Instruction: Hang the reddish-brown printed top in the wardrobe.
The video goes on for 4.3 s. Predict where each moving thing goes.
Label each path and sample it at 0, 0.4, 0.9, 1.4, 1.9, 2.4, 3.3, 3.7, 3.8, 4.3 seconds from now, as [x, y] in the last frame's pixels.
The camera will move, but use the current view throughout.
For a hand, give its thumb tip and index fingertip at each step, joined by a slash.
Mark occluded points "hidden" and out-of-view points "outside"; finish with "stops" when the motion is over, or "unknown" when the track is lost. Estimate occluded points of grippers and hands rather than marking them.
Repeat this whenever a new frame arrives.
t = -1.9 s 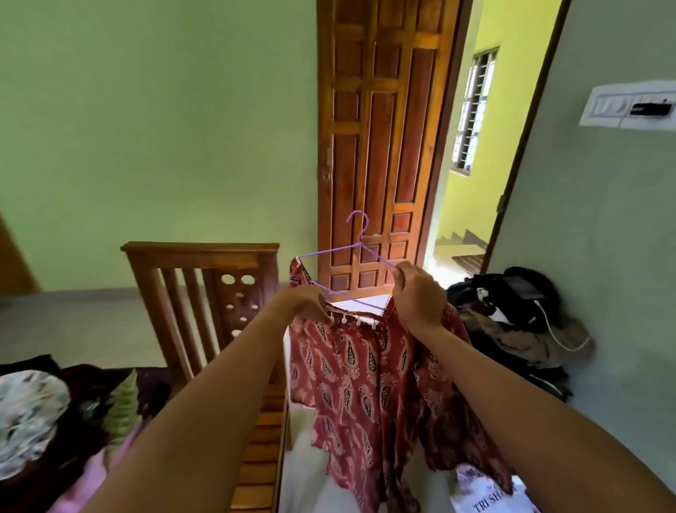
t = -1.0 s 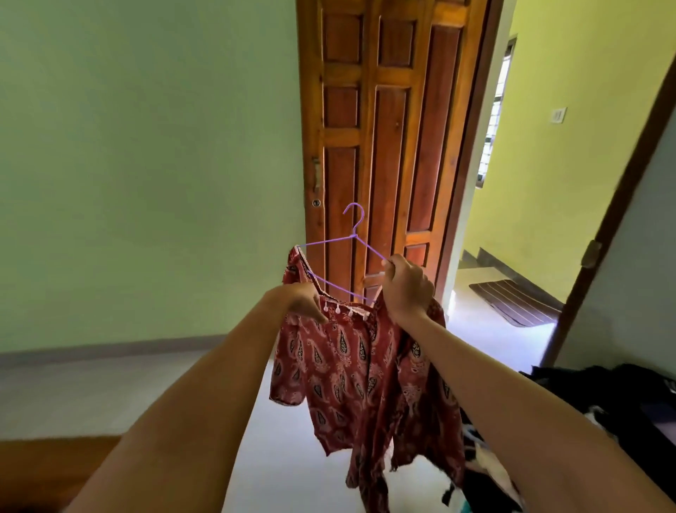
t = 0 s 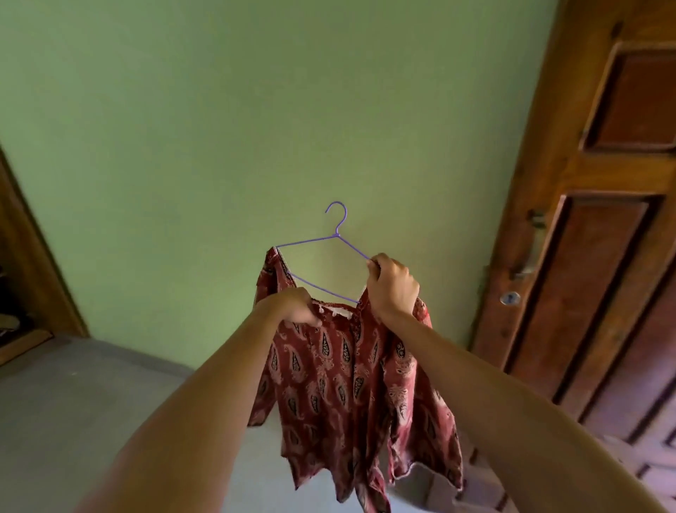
reddish-brown printed top on purple hanger: [349, 381] [276, 295] [217, 249] [135, 229] [62, 214] outside outside outside outside outside
left hand: [323, 323]/[306, 313] [258, 269]/[249, 269] [184, 238]/[177, 242] [103, 219]/[96, 222] [24, 201]/[15, 203] outside outside outside outside outside
right hand: [377, 260]/[374, 265] [285, 219]/[285, 225] [205, 193]/[205, 199] [122, 182]/[123, 188] [43, 178]/[39, 176] outside outside outside outside outside

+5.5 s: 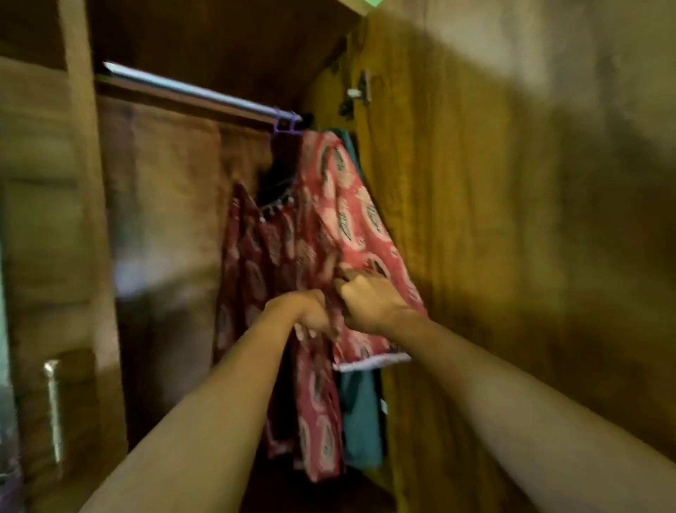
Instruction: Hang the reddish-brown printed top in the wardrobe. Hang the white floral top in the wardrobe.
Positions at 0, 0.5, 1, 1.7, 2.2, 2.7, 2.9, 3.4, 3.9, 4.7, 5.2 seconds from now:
left hand: [346, 346]/[334, 336] outside unknown
right hand: [352, 321]/[349, 299] outside unknown

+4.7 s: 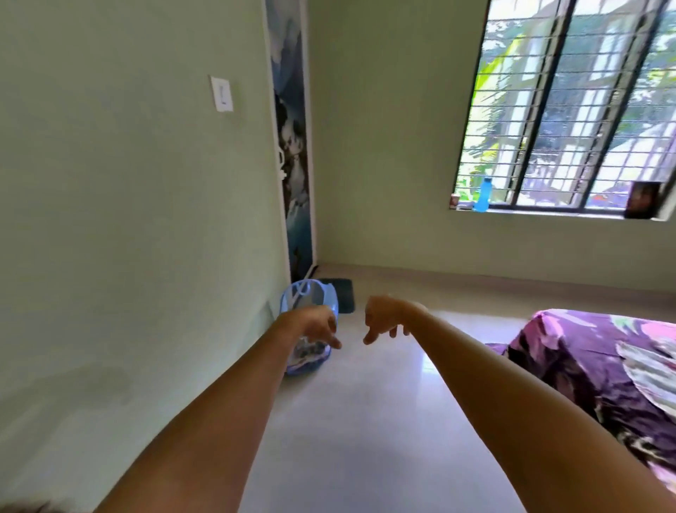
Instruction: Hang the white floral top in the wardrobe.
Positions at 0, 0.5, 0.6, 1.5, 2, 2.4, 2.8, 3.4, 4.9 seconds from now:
white floral top on red hanger: [651, 376] [651, 376] [651, 376] [651, 376] [651, 376] [651, 376] [651, 376] [651, 376] outside
left hand: [341, 346]/[331, 337] [405, 285]/[402, 279] [420, 271]/[416, 266] [544, 241]/[547, 241] [621, 260]/[626, 262] outside outside outside outside
right hand: [365, 341]/[368, 321] [422, 289]/[433, 286] [435, 277]/[446, 275] [555, 250]/[566, 252] [633, 265]/[645, 270] outside outside outside outside

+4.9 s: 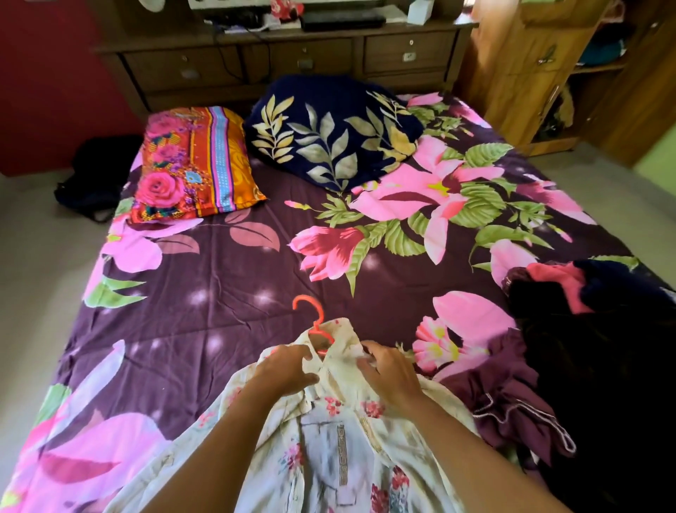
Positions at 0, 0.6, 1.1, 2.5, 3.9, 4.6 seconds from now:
left hand: [317, 378]/[309, 356] outside unknown
right hand: [360, 357]/[361, 357] outside unknown

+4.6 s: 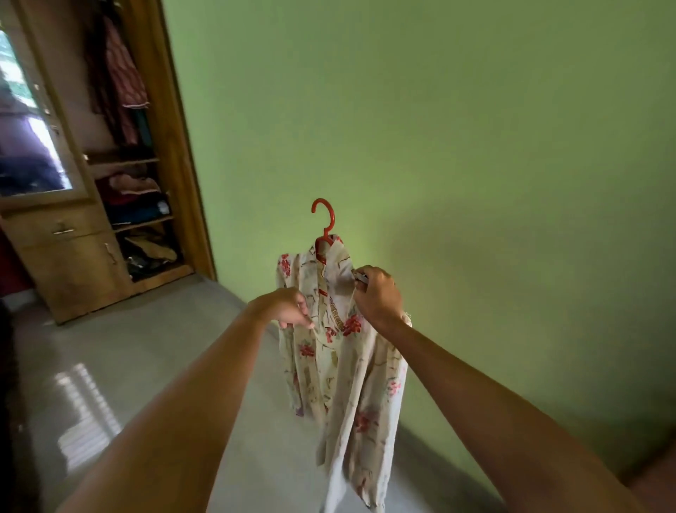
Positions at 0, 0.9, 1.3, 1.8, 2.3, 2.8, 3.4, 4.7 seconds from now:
white floral top on red hanger: [343, 360] [219, 246] [195, 227] [173, 200] [139, 152] [113, 98] [101, 62] [116, 83]
left hand: [312, 320]/[305, 309] [197, 210]/[192, 208] [173, 187]/[167, 186] [147, 171]/[141, 170] [116, 122]/[111, 120] [99, 76]/[94, 72] [83, 50]/[77, 45] [95, 75]/[91, 71]
right hand: [362, 280]/[356, 279] [225, 183]/[224, 185] [193, 163]/[192, 164] [165, 144]/[163, 142] [132, 97]/[133, 97] [108, 48]/[106, 49] [96, 19]/[91, 16] [102, 65]/[96, 57]

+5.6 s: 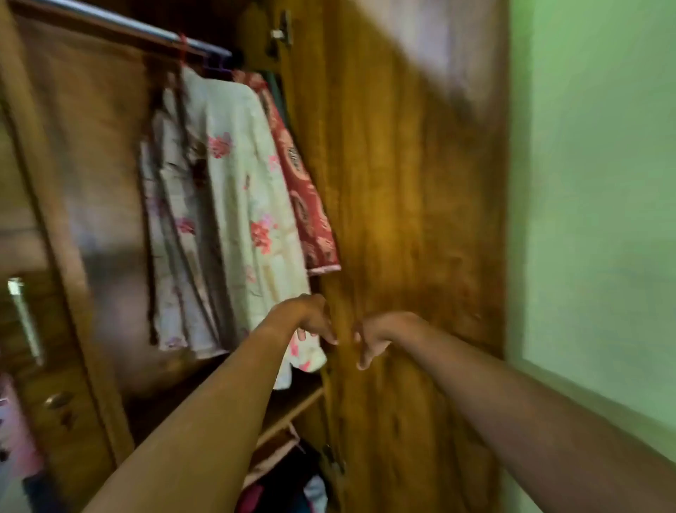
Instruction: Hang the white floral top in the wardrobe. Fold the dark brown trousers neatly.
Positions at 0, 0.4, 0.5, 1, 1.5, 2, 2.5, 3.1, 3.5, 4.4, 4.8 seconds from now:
left hand: [349, 348]/[337, 334] outside outside unknown
right hand: [368, 373]/[370, 345] outside outside unknown

